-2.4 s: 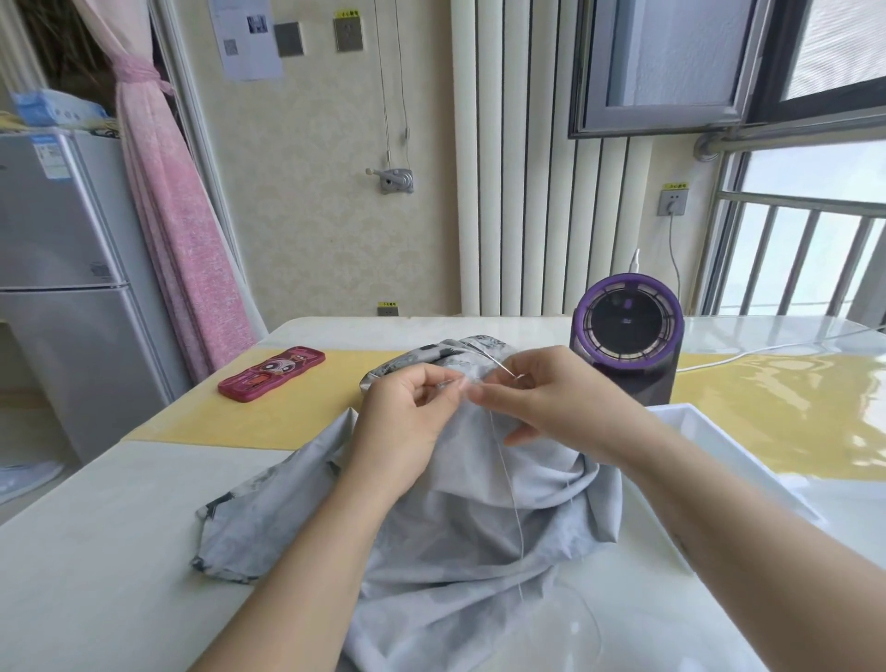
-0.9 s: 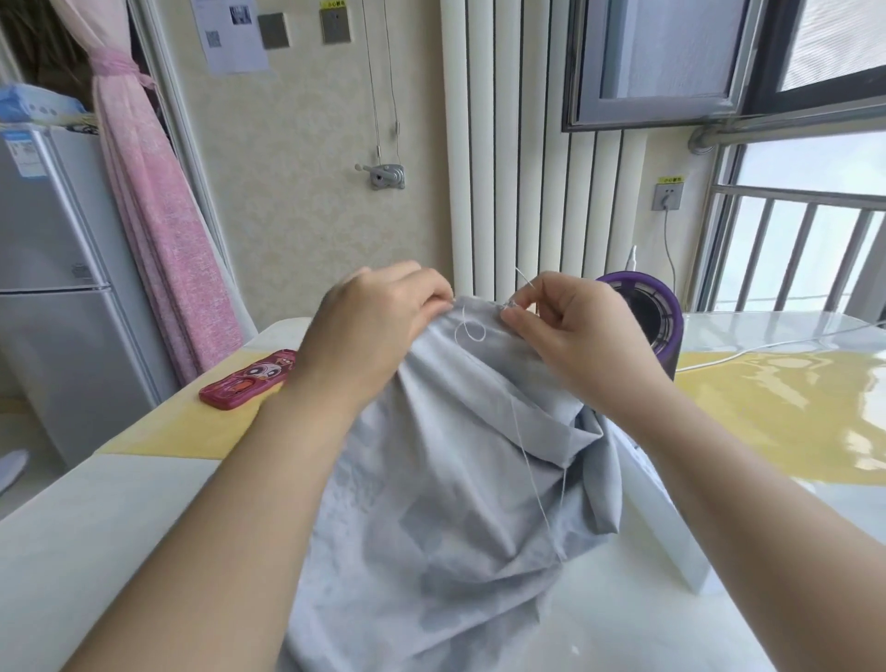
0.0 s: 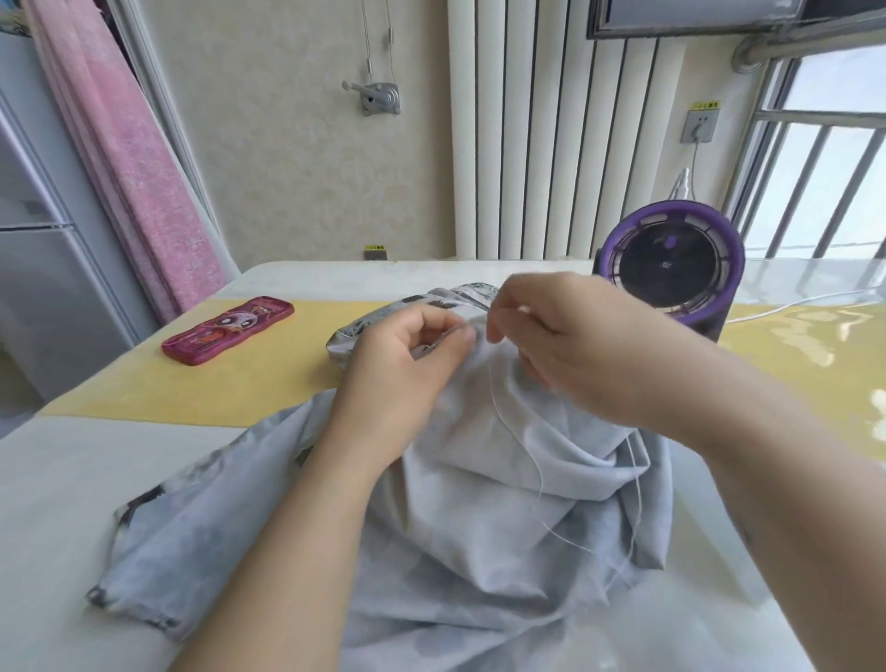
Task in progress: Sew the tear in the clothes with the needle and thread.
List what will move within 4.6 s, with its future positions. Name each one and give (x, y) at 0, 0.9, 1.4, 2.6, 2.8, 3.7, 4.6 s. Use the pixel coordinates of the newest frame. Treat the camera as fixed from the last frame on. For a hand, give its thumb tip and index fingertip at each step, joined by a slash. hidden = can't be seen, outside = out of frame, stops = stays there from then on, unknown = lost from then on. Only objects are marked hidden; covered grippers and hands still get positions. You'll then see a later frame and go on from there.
sewing needle with white thread: (485, 321) (506, 344) (508, 346) (506, 345) (509, 342) (499, 347) (471, 299)
left hand: (471, 328)/(479, 333) (472, 346)/(472, 334) (486, 347)/(482, 325) (464, 335)/(468, 332) (464, 338)/(468, 335) (466, 334)/(469, 332) (463, 310)/(473, 313)
right hand: (501, 304)/(491, 338) (531, 342)/(521, 370) (530, 340)/(520, 367) (530, 341)/(520, 371) (531, 334)/(522, 362) (515, 339)/(514, 359) (465, 341)/(465, 322)

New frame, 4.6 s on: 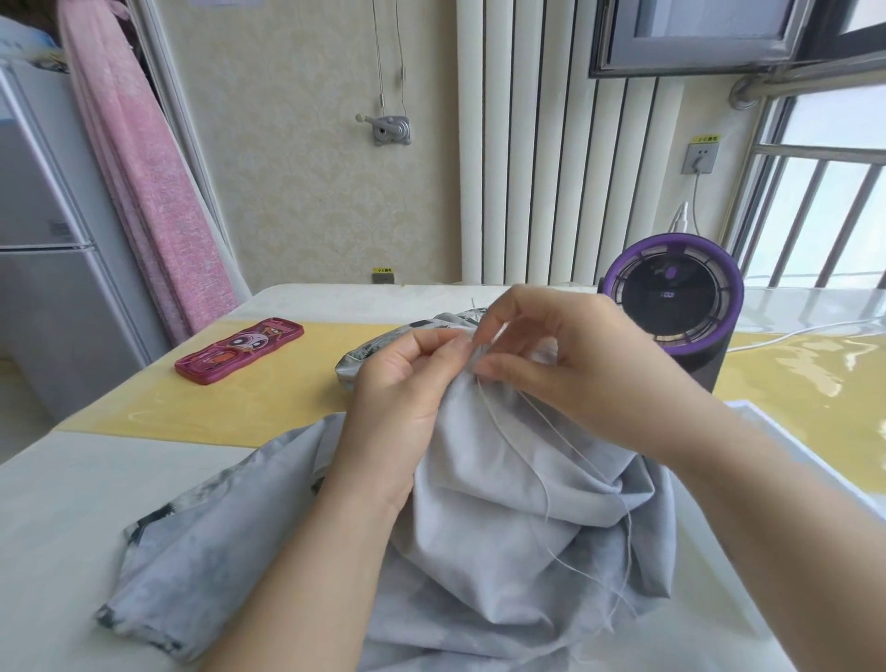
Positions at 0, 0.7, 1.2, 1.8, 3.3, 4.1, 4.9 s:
grey patterned garment: (450, 513) (451, 523) (446, 565) (440, 571) (437, 567) (435, 580) (443, 591)
sewing needle with white thread: (478, 327) (515, 326) (602, 252) (615, 199) (726, 200) (525, 350) (557, 422)
left hand: (470, 338)/(479, 341) (520, 354)/(519, 357) (503, 391)/(496, 394) (484, 401)/(484, 401) (463, 382)/(462, 380) (529, 423)/(541, 427) (536, 439)/(544, 440)
right hand: (471, 368)/(472, 350) (504, 332)/(535, 392) (600, 216)/(611, 240) (595, 191)/(592, 226) (713, 201)/(696, 213) (529, 356)/(546, 390) (565, 410)/(537, 419)

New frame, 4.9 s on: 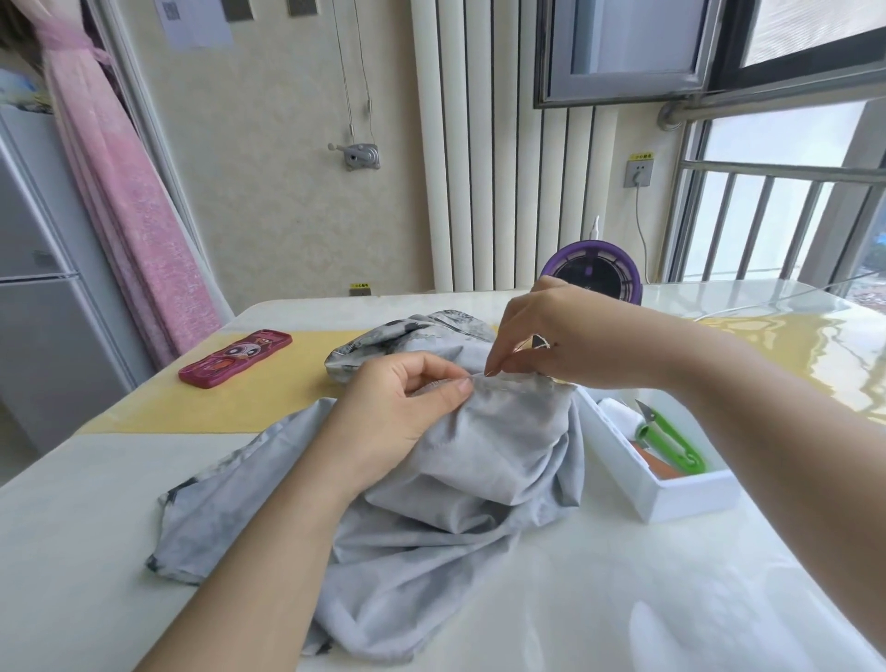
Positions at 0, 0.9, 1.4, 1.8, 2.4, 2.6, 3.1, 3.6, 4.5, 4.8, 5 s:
sewing needle with white thread: (487, 373) (479, 376) (476, 373) (468, 360) (464, 321) (502, 206) (469, 338) (563, 249) (567, 260) (527, 333) (484, 326)
left hand: (472, 383)/(476, 381) (471, 387)/(476, 384) (468, 386)/(474, 381) (465, 377)/(472, 373) (459, 351)/(467, 353) (448, 349)/(457, 353) (444, 343)/(446, 346) (437, 339)/(443, 343) (431, 339)/(434, 338) (417, 337)/(418, 337) (423, 337)/(424, 335)
right hand: (492, 364)/(474, 372) (502, 368)/(470, 387) (504, 361)/(467, 381) (472, 350)/(458, 358) (456, 300)/(463, 306) (489, 220)/(504, 227) (440, 362)/(459, 373) (479, 269)/(507, 281) (478, 274)/(505, 293) (483, 387)/(493, 391) (444, 380)/(457, 380)

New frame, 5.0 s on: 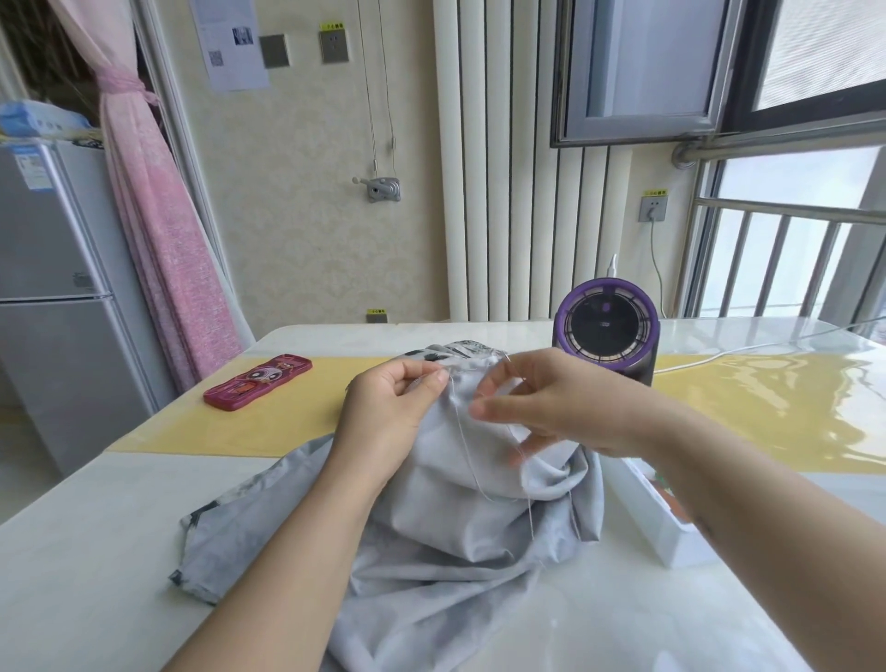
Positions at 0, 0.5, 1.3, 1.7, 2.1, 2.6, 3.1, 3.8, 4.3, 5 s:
sewing needle with white thread: (507, 363) (472, 378) (526, 345) (536, 364) (534, 355) (505, 369) (517, 339) (500, 393) (482, 413) (478, 407)
left hand: (446, 371)/(447, 369) (455, 370)/(460, 367) (455, 373)/(458, 369) (475, 387)/(477, 383) (483, 409)/(485, 402) (481, 408)/(490, 395) (480, 399)/(489, 401) (470, 392)/(473, 401) (467, 392)/(471, 399) (465, 389)/(472, 391)
right hand: (467, 415)/(479, 414) (457, 394)/(471, 407) (503, 357)/(520, 367) (514, 372)/(538, 385) (513, 368)/(505, 351) (491, 396)/(496, 397) (507, 343)/(513, 349) (507, 381)/(495, 391) (496, 404)/(493, 427) (489, 399)/(486, 423)

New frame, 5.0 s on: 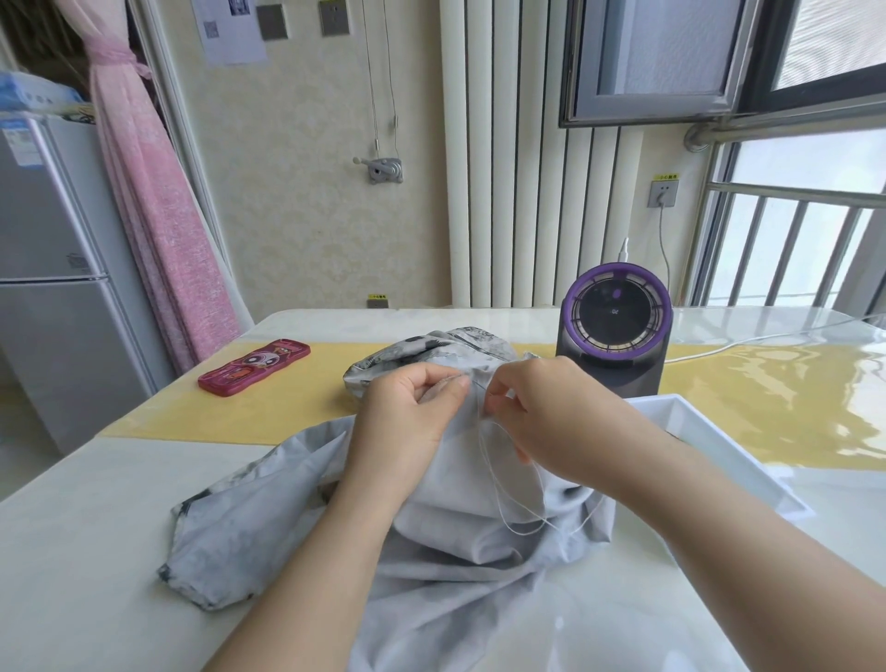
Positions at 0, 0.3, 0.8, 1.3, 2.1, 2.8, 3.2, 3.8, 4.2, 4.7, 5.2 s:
sewing needle with white thread: (482, 398) (477, 387) (471, 377) (485, 351) (532, 301) (523, 306) (553, 229) (480, 308) (495, 361) (513, 406) (516, 412)
left hand: (468, 378)/(476, 381) (470, 377)/(480, 376) (455, 363)/(457, 363) (469, 362)/(477, 366) (462, 372)/(465, 371) (456, 368)/(457, 367) (463, 371)/(462, 370) (469, 375)/(474, 379) (493, 421)/(491, 418) (490, 425)/(489, 423) (491, 425)/(492, 426)
right hand: (493, 389)/(490, 414) (489, 382)/(488, 409) (472, 395)/(475, 400) (485, 348)/(492, 342) (525, 289)/(527, 313) (521, 295)/(526, 316) (551, 237)/(533, 255) (484, 308)/(485, 326) (502, 368)/(511, 381) (524, 401)/(502, 413) (524, 410)/(504, 427)

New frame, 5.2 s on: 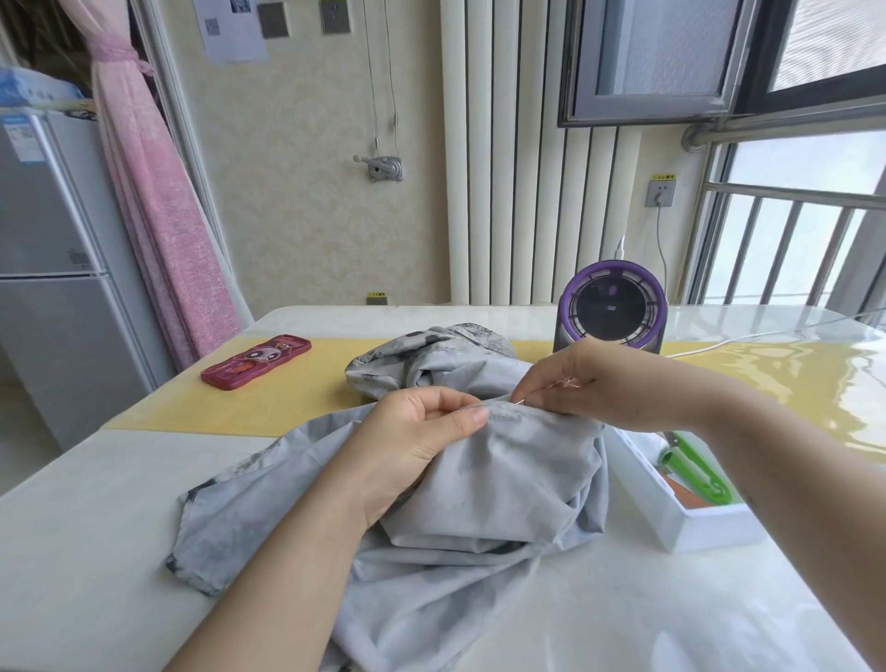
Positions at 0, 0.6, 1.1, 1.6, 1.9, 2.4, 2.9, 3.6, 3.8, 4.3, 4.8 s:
sewing needle with white thread: (514, 402) (512, 400) (499, 398) (478, 375) (473, 366) (459, 360) (513, 254) (503, 338) (520, 286) (504, 339) (511, 351)
left hand: (490, 414)/(491, 415) (490, 415)/(496, 415) (484, 415)/(493, 413) (478, 395)/(484, 386) (476, 382)/(478, 375) (456, 371)/(464, 366) (451, 372)/(457, 372) (459, 367)/(461, 364) (463, 365)/(471, 365) (459, 362)/(463, 358) (449, 360)/(451, 358)
right hand: (521, 401)/(502, 416) (521, 401)/(503, 415) (513, 400)/(492, 416) (495, 369)/(475, 375) (496, 357)/(479, 348) (462, 367)/(453, 363) (503, 260)/(515, 266) (469, 359)/(483, 377) (490, 293)/(502, 309) (455, 374)/(479, 384) (480, 394)/(491, 409)

